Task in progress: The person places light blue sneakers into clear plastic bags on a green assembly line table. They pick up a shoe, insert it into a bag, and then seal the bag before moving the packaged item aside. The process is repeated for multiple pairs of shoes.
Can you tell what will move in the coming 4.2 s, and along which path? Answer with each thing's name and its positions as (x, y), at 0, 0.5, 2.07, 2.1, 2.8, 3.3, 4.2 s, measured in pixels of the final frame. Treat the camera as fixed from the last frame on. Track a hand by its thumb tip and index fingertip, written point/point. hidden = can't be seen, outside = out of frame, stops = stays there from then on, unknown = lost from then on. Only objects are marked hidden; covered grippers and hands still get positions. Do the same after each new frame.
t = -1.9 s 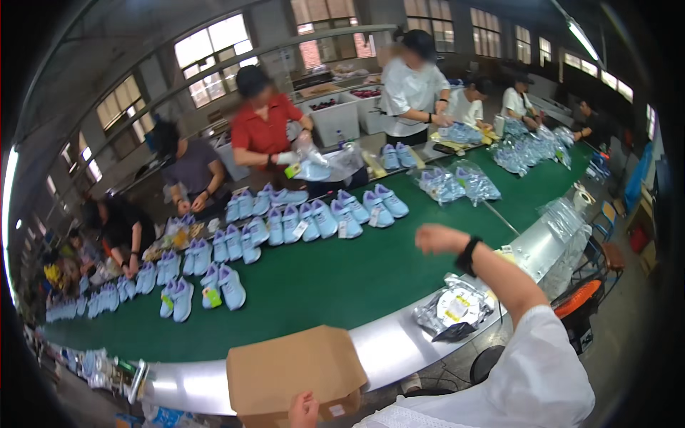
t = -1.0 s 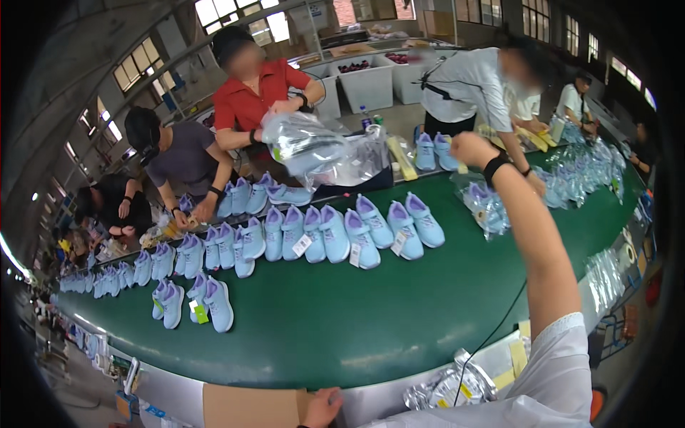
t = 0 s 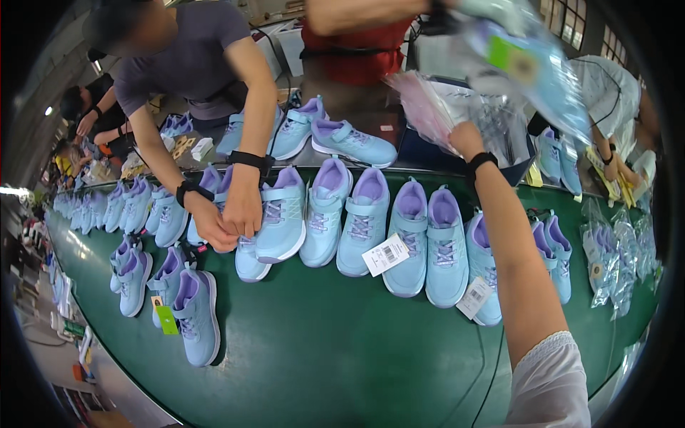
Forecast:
stack of clear plastic bags: (449, 116) (437, 110) outside outside outside outside outside
clear plastic bag: hidden hidden (416, 272) (414, 269) outside outside outside
right hand: (448, 134)/(456, 134) (455, 154)/(456, 154) (401, 362)/(402, 335) (402, 356)/(404, 329) outside outside outside

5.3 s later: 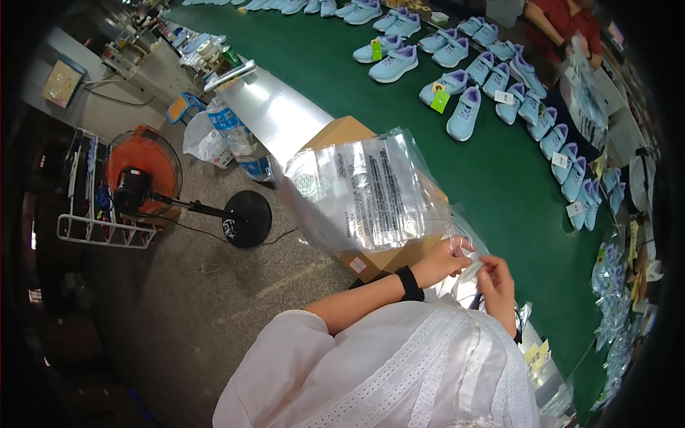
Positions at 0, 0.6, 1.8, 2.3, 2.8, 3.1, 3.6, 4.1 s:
clear plastic bag: (466, 262) (475, 239) (479, 271) (476, 258) (472, 222) (493, 144) (449, 122) (445, 118)
pair of light blue sneakers: (454, 103) (454, 103) (454, 103) (454, 103) (454, 103) (454, 103) (460, 124) (487, 182)
left hand: (468, 261)/(472, 251) (449, 229)/(461, 228) (474, 243)/(472, 249) (460, 234)/(459, 232) (458, 187)/(462, 185) (432, 122)/(439, 124) (406, 129)/(408, 126) (420, 123)/(419, 121)
right hand: (476, 277)/(483, 259) (511, 252)/(510, 255) (479, 300)/(481, 289) (495, 254)/(499, 234) (476, 227)/(488, 211) (479, 212)/(472, 204) (469, 108)/(464, 97) (494, 200)/(502, 194)

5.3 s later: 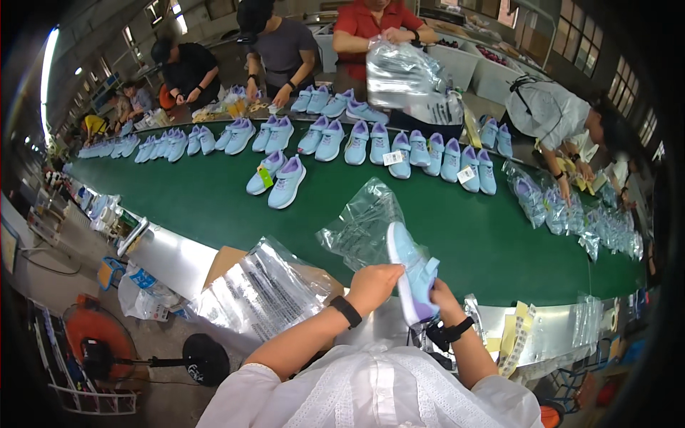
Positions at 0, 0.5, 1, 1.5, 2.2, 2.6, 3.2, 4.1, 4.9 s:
clear plastic bag: (362, 227) (343, 226) (353, 222) (387, 232) (431, 237) (459, 241) (452, 243) stops
clear plastic bag: hidden hidden hidden hidden hidden hidden hidden (232, 302) (240, 270)
pair of light blue sneakers: (412, 273) (391, 256) (378, 238) (385, 239) (429, 237) (454, 239) (450, 243) stops
left hand: (400, 270)/(401, 266) (417, 270)/(419, 267) (436, 257)/(437, 256) (441, 310)/(440, 308) (374, 303)/(374, 299) (253, 292)/(254, 292) (217, 334)/(213, 343) (212, 317)/(216, 312) (246, 283)/(250, 285)
right hand: (422, 290)/(424, 279) (407, 279)/(412, 268) (396, 267)/(404, 255) (400, 254)/(413, 250) (435, 252)/(447, 249) (455, 235)/(457, 232) (244, 318)/(248, 309) (243, 306)/(248, 305) (269, 277)/(273, 277)

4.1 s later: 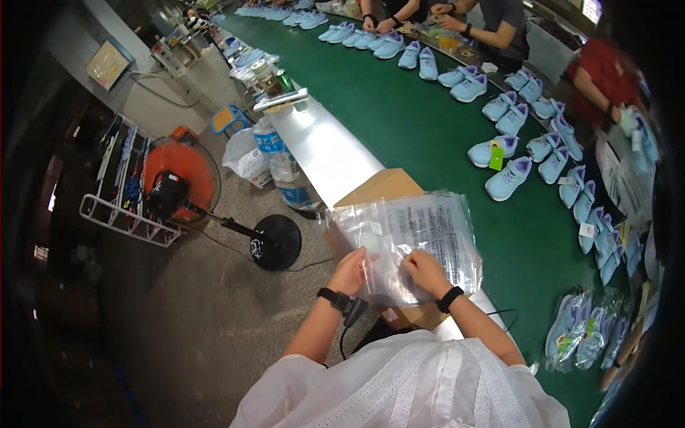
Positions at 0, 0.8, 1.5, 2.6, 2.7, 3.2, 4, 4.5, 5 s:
clear plastic bag: (398, 251) (460, 244) (484, 245) (502, 319) (516, 307) (510, 278) (488, 276) (494, 266) (481, 306)
left hand: (367, 253)/(372, 249) (462, 264)/(460, 267) (476, 274)/(484, 266) (513, 280)/(520, 273) (517, 272)/(513, 278) (501, 216)/(499, 229) (455, 228)/(455, 231) (491, 247)/(485, 257) (484, 266)/(480, 269)
right hand: (407, 263)/(410, 263) (483, 272)/(481, 271) (475, 270)/(474, 273) (526, 295)/(527, 292) (549, 285)/(553, 280) (488, 326)/(492, 324) (459, 328)/(462, 321) (481, 316)/(492, 305) (505, 301)/(510, 295)

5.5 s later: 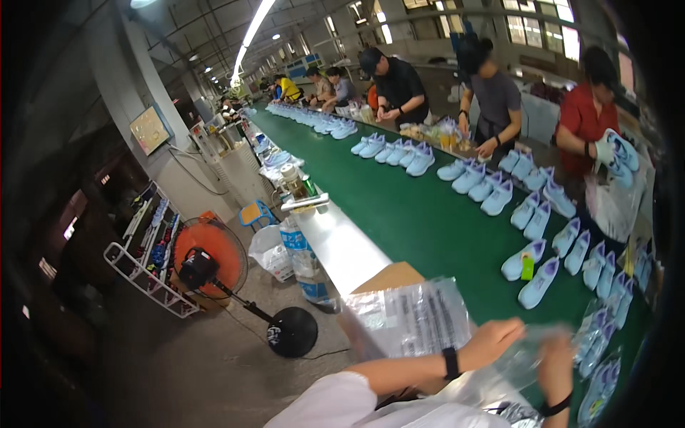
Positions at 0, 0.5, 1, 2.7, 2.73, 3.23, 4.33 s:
clear plastic bag: (524, 358) (510, 344) (486, 260) (526, 318) (527, 318) (516, 317) (535, 304)
pair of light blue sneakers: (531, 272) (531, 272) (539, 279) (516, 372) (513, 372) (512, 363) (529, 334)
left hand: (519, 332)/(518, 333) (505, 309)/(505, 310) (447, 236)/(453, 243) (518, 314)/(520, 317) (520, 321)/(522, 321) (520, 346)/(519, 341) (528, 359)/(530, 356)
right hand: (550, 352)/(553, 341) (529, 362)/(530, 351) (562, 267)/(561, 270) (523, 377)/(528, 366) (523, 375)/(529, 365) (522, 374)/(529, 370) (532, 352)/(536, 352)

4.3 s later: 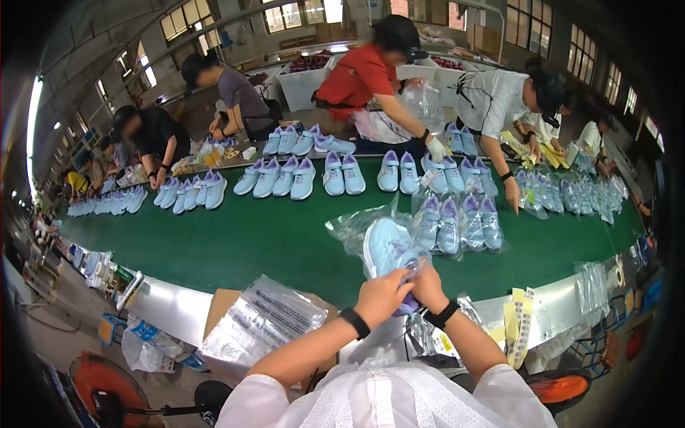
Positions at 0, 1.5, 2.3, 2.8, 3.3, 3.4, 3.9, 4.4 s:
clear plastic bag: (375, 238) (404, 258) (401, 264) (403, 279) (357, 228) (343, 230) stops
pair of light blue sneakers: (392, 260) (403, 258) (405, 261) (405, 276) (357, 228) (343, 230) stops
left hand: (408, 279)/(407, 276) (368, 301)/(354, 281) (357, 288)/(362, 287) (347, 288)/(347, 292) (231, 328)/(233, 327) (235, 340)/(237, 340) (239, 375)/(239, 378) (240, 370)/(238, 375)
right hand: (408, 270)/(412, 267) (412, 259)/(407, 256) (407, 269)/(406, 266) (409, 282)/(407, 279) (370, 193)/(358, 196) (338, 195)/(329, 197) (258, 354)/(262, 345) (246, 367)/(248, 356)

